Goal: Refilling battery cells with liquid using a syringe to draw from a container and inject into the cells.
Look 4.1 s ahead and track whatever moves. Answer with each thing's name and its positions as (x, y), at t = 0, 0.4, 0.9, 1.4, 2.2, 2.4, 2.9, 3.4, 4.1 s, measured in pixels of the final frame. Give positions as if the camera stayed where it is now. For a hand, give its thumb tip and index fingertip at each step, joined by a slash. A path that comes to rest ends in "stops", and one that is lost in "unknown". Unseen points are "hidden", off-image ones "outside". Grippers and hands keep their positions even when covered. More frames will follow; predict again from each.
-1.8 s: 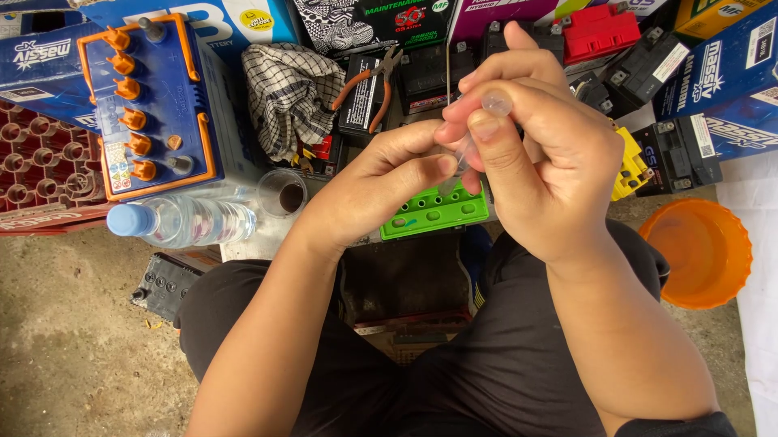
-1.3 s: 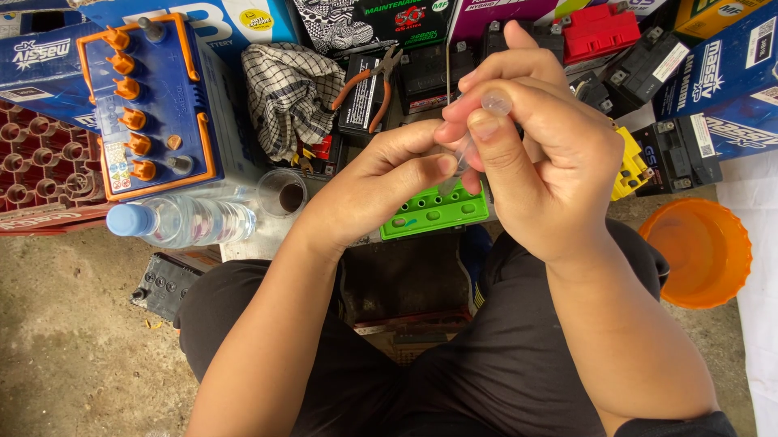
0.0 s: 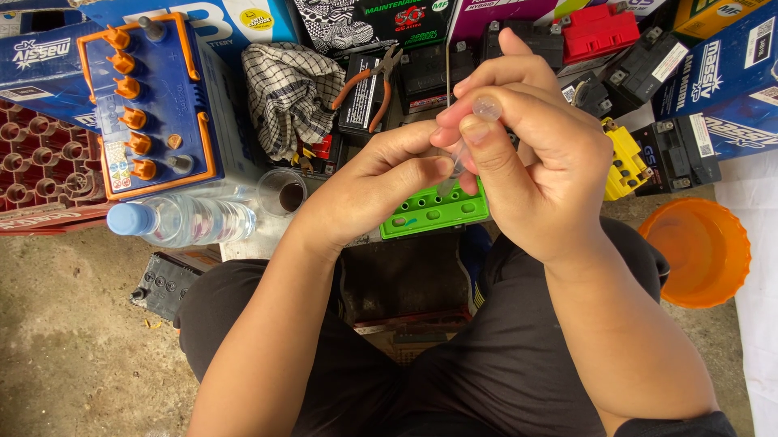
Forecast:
clear plastic syringe with needle: (463, 151) (463, 151) (464, 150) (470, 145) (467, 145) (466, 144) (465, 146) (460, 158) (705, 360)
left hand: (453, 165)/(479, 166) (452, 165)/(474, 171) (453, 164)/(477, 171) (455, 157)/(482, 166) (452, 154)/(482, 167) (450, 155)/(481, 168) (451, 159)/(478, 170) (448, 169)/(471, 176) (681, 372)/(700, 397)
right hand: (470, 117)/(448, 134) (472, 116)/(450, 134) (474, 115)/(449, 131) (484, 104)/(456, 124) (490, 102)/(457, 121) (486, 98)/(460, 113) (480, 105)/(457, 120) (462, 136)/(434, 125) outside/(726, 332)

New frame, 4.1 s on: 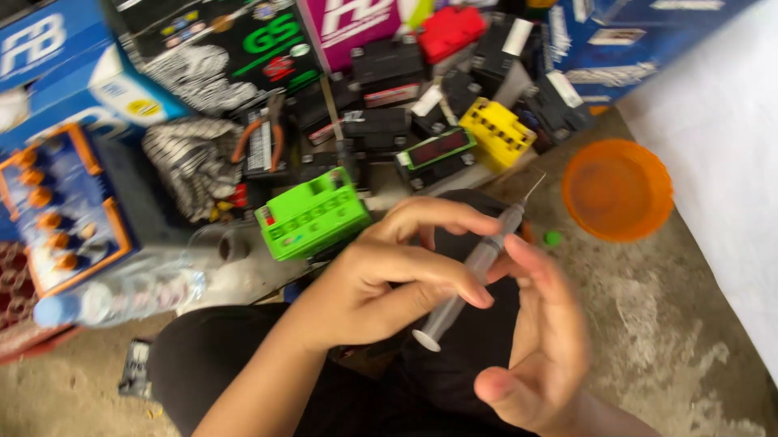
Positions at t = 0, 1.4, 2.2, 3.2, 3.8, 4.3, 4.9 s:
clear plastic syringe with needle: (474, 269) (592, 220) stops
left hand: (454, 285)/(482, 302) (571, 214)/(577, 202) (561, 205)/(574, 198) stops
right hand: (490, 390)/(521, 244) (560, 227)/(584, 205) (568, 226)/(582, 208) (568, 228)/(576, 212) stops

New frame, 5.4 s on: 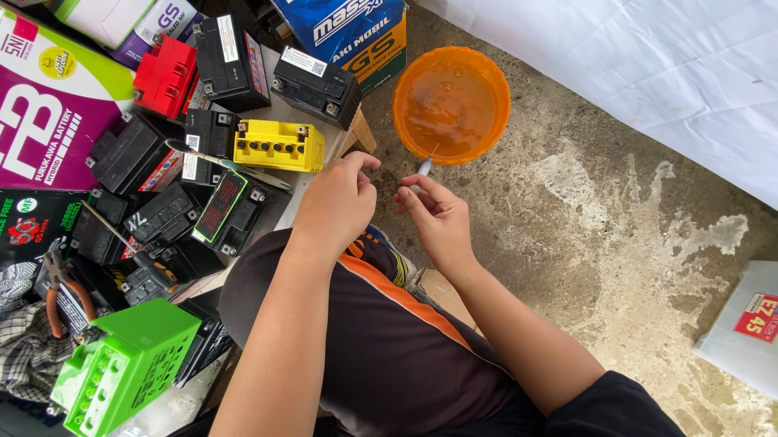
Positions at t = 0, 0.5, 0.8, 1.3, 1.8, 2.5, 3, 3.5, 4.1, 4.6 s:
clear plastic syringe with needle: (421, 175) (398, 174) (345, 190) (83, 302) outside outside outside outside outside outside
left hand: (363, 187)/(378, 167) (358, 189)/(375, 160) (302, 203)/(315, 166) outside outside outside outside outside outside outside
right hand: (402, 191)/(401, 178) (387, 203)/(388, 176) (351, 206)/(339, 170) (90, 296)/(80, 266) outside outside outside outside outside outside

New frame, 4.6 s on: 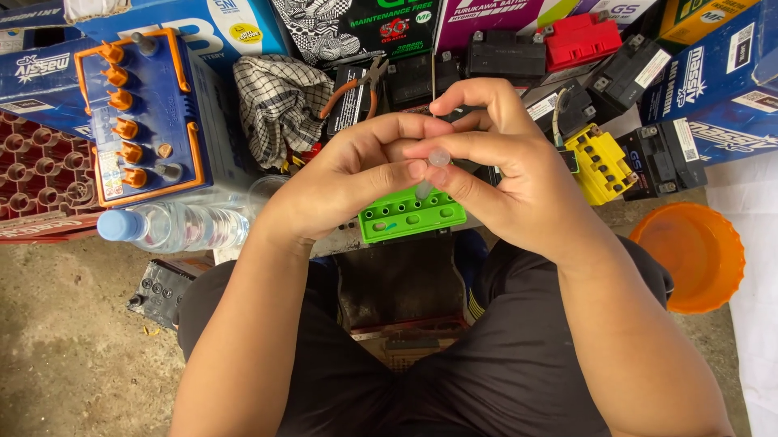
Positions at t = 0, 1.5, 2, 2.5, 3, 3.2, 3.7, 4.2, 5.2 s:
clear plastic syringe with needle: (430, 175) (429, 167) (418, 176) (421, 182) (427, 179) (427, 177) (417, 171) (415, 159) (422, 177)
left hand: (425, 169)/(454, 131) (424, 168)/(445, 165) (414, 176)/(421, 178) (418, 179)/(445, 151) (427, 209)/(447, 179) (427, 208)/(447, 179) (420, 198)/(422, 184) (409, 182)/(433, 132) (419, 173)/(438, 146)
right hand: (428, 172)/(411, 149) (433, 144)/(428, 130) (412, 164)/(400, 151) (416, 176)/(402, 161) (420, 177)/(408, 168) (422, 174)/(409, 167) (404, 163)/(400, 158) (407, 144)/(403, 139) (427, 168)/(414, 164)

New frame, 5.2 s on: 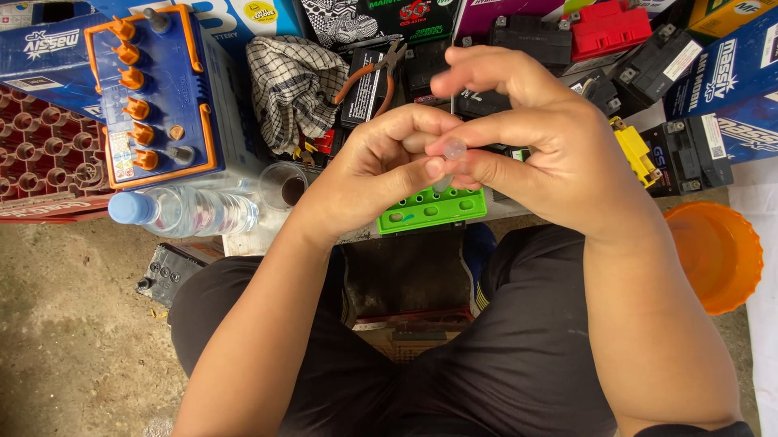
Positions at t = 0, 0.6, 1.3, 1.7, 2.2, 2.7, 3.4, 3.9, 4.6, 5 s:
clear plastic syringe with needle: (447, 168) (449, 160) (438, 156) (442, 163) (450, 151) (446, 150) (427, 143) (411, 141) (370, 134) (370, 138)
left hand: (444, 163)/(465, 135) (443, 160)/(442, 153) (437, 162)/(457, 148) (440, 174)/(451, 167) (447, 177)/(467, 154) (442, 180)/(462, 159) (425, 164)/(442, 152) (414, 161)/(431, 153) (378, 155)/(397, 137) (378, 155)/(392, 139)
right hand: (455, 157)/(440, 153) (447, 137)/(447, 130) (435, 141)/(402, 130) (433, 156)/(427, 153) (447, 128)/(435, 129) (435, 127)/(429, 125) (487, 131)/(474, 92) (469, 132)/(459, 103) (499, 109)/(490, 90) (516, 107)/(505, 86)

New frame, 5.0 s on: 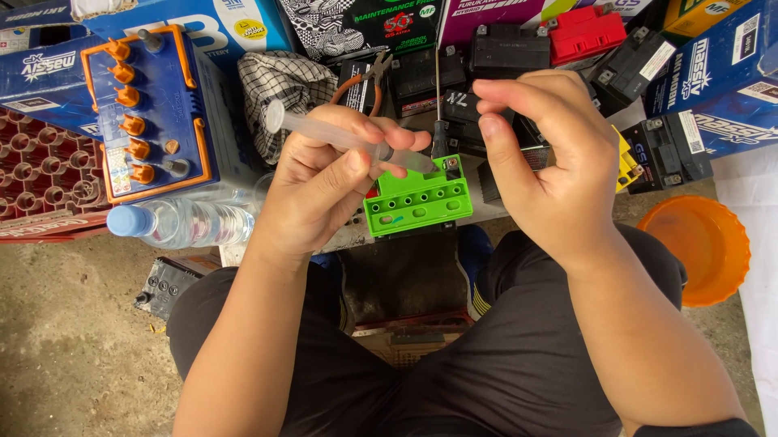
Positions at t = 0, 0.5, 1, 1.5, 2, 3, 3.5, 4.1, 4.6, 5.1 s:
clear plastic syringe with needle: (355, 142) (509, 213) (693, 324) (716, 335) (675, 371) (634, 364) (617, 327) (617, 321) (620, 318) (617, 315)
left hand: (363, 158)/(377, 142) (485, 223)/(493, 211) (667, 344)/(697, 344) (670, 338)/(727, 333) (640, 309)/(660, 308) (644, 356)/(660, 321) (625, 315)/(630, 283) (619, 309)/(622, 273) (624, 307)/(630, 272) (620, 302)/(611, 253)
right hand: (491, 109)/(480, 90) (525, 308)/(581, 225) (643, 398)/(702, 320) (670, 352)/(689, 319) (652, 381)/(654, 356) (572, 402)/(590, 381) (566, 359)/(595, 333) (574, 353)/(594, 341) (575, 343)/(590, 328) (580, 344)/(591, 335)

